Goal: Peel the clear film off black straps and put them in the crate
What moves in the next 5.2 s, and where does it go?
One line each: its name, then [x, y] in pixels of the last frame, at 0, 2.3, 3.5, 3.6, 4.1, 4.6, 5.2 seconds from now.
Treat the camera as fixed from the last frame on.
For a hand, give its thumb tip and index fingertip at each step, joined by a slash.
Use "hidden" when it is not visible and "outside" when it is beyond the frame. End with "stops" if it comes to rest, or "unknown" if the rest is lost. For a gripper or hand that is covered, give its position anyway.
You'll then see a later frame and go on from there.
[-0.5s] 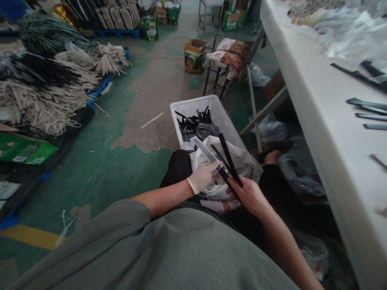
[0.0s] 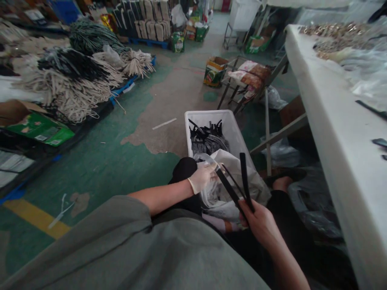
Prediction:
black strap: [230, 190] [209, 220] [245, 205] [247, 165] hidden hidden hidden
black strap: [236, 184] hidden [324, 187] [346, 163] [327, 243] [322, 251] [322, 247]
black strap: [246, 181] hidden [357, 193] outside [335, 235] [327, 252] [326, 249]
clear film sleeve: [209, 161] [208, 206] [220, 204] [229, 151] hidden hidden hidden
left hand: [224, 167]/[227, 172] [223, 152]/[228, 154] [224, 156]/[223, 162] [228, 120]/[227, 124] [238, 192]/[236, 192] [233, 198]/[228, 202] [218, 196]/[216, 194]

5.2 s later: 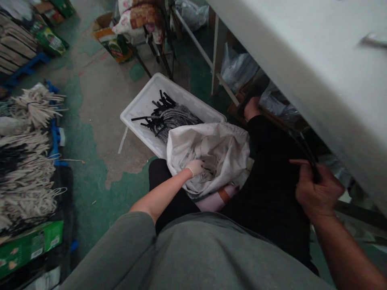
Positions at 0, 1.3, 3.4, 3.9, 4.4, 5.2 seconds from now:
black strap: [307, 155] [315, 158] [209, 185] [207, 180] [257, 143] [207, 156]
black strap: [311, 153] [316, 154] [209, 183] [207, 178] [269, 143] [203, 150]
clear film sleeve: hidden hidden hidden hidden [171, 184] [201, 188]
right hand: [302, 164]/[294, 159] [307, 165]/[299, 158] [228, 187]/[221, 189] [226, 182]/[222, 184] [246, 166]/[235, 168] [206, 182]/[208, 179]

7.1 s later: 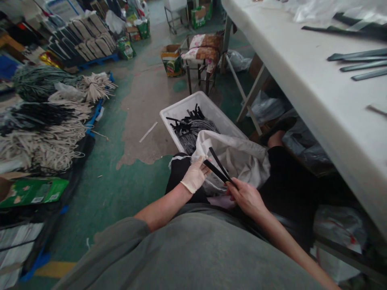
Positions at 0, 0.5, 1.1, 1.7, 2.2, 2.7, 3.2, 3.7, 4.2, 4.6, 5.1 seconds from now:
black strap: [218, 172] [218, 171] [203, 173] [202, 173] [196, 167] [196, 169] [208, 177] [205, 177] [206, 173] [205, 170] [204, 170]
black strap: [221, 167] [223, 166] [206, 163] [206, 163] [199, 163] [202, 164] [213, 154] [207, 171] [207, 166] [210, 165] [209, 160]
clear film sleeve: [186, 157] [184, 159] [183, 158] [179, 159] [185, 158] [180, 159] [188, 159] [197, 169] [197, 163] [195, 159] [199, 163]
left hand: [202, 155]/[205, 158] [199, 155]/[202, 158] [199, 164]/[203, 168] [183, 158]/[188, 160] [194, 159]/[200, 163] [189, 159]/[195, 161] [199, 163]/[202, 166] [191, 154]/[196, 157] [198, 160]/[202, 163] [200, 162]/[204, 163] [201, 160]/[204, 162]
right hand: [227, 183]/[227, 190] [225, 182]/[227, 190] [213, 180]/[213, 186] [209, 176]/[215, 184] [202, 175]/[204, 182] [204, 177]/[206, 184] [207, 170]/[207, 175] [211, 183]/[215, 190] [211, 179]/[214, 187] [213, 179]/[214, 186] [209, 175]/[212, 184]

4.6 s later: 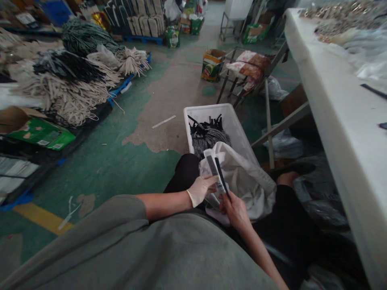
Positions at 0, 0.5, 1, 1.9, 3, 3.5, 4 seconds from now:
black strap: [217, 181] [217, 181] [220, 180] [221, 184] [231, 196] [253, 141] hidden
black strap: [223, 178] [224, 173] [224, 175] [226, 176] [248, 203] [313, 151] [291, 228]
clear film sleeve: [212, 168] [215, 173] [217, 170] [220, 180] [225, 185] [243, 128] hidden
left hand: [218, 172]/[218, 174] [220, 171]/[219, 174] [223, 176]/[222, 180] [222, 171]/[222, 173] [210, 139]/[209, 141] [212, 88]/[211, 91] [234, 184]/[231, 177]
right hand: [222, 193]/[219, 200] [220, 188]/[218, 197] [223, 189]/[222, 198] [224, 190]/[222, 199] [245, 220]/[240, 230] [300, 172]/[290, 176] [301, 242]/[297, 236]

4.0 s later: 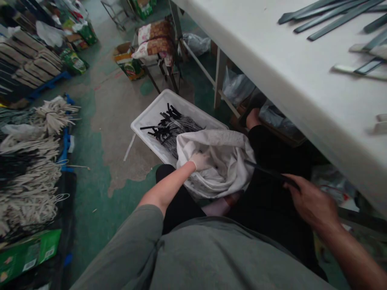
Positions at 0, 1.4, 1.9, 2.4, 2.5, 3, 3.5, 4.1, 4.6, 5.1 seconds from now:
black strap: [273, 174] [302, 174] [288, 168] [296, 172] [274, 179] [259, 174] [251, 171] [246, 172] [271, 177] [238, 186]
clear film sleeve: hidden hidden [202, 157] [207, 164] [215, 175] [222, 205] [218, 180] [235, 195] [211, 163] [213, 161]
right hand: [287, 183]/[282, 176] [296, 179]/[289, 178] [291, 178]/[284, 174] [279, 182]/[266, 184] [262, 191]/[247, 194] [234, 204]/[228, 186] [234, 190]/[234, 197] [240, 193]/[236, 199] [283, 205]/[270, 203] [247, 200]/[246, 204]

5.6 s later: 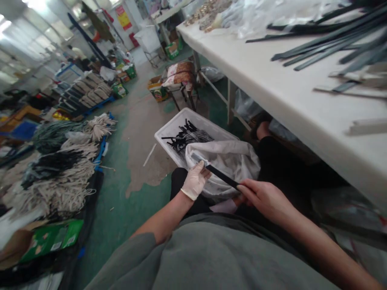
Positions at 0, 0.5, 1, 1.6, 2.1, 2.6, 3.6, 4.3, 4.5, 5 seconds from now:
black strap: [224, 177] [189, 175] [175, 178] [188, 185] [185, 177] [214, 196] [218, 173] [207, 129] [204, 135] [204, 135]
clear film sleeve: [201, 160] [152, 165] [158, 182] [167, 179] [168, 183] [197, 196] [212, 202] [203, 129] hidden hidden
left hand: [208, 162]/[208, 166] [168, 168]/[172, 170] [172, 178]/[178, 179] [185, 177]/[188, 179] [184, 176]/[187, 177] [168, 175]/[175, 174] [225, 185]/[228, 193] unknown
right hand: [234, 184]/[235, 191] [201, 179]/[210, 185] [184, 182]/[184, 172] [190, 194]/[187, 186] [188, 181]/[181, 173] [218, 182]/[217, 189] [219, 151]/[213, 158] [239, 121]/[240, 119] [224, 144]/[222, 144] [212, 167]/[211, 168]

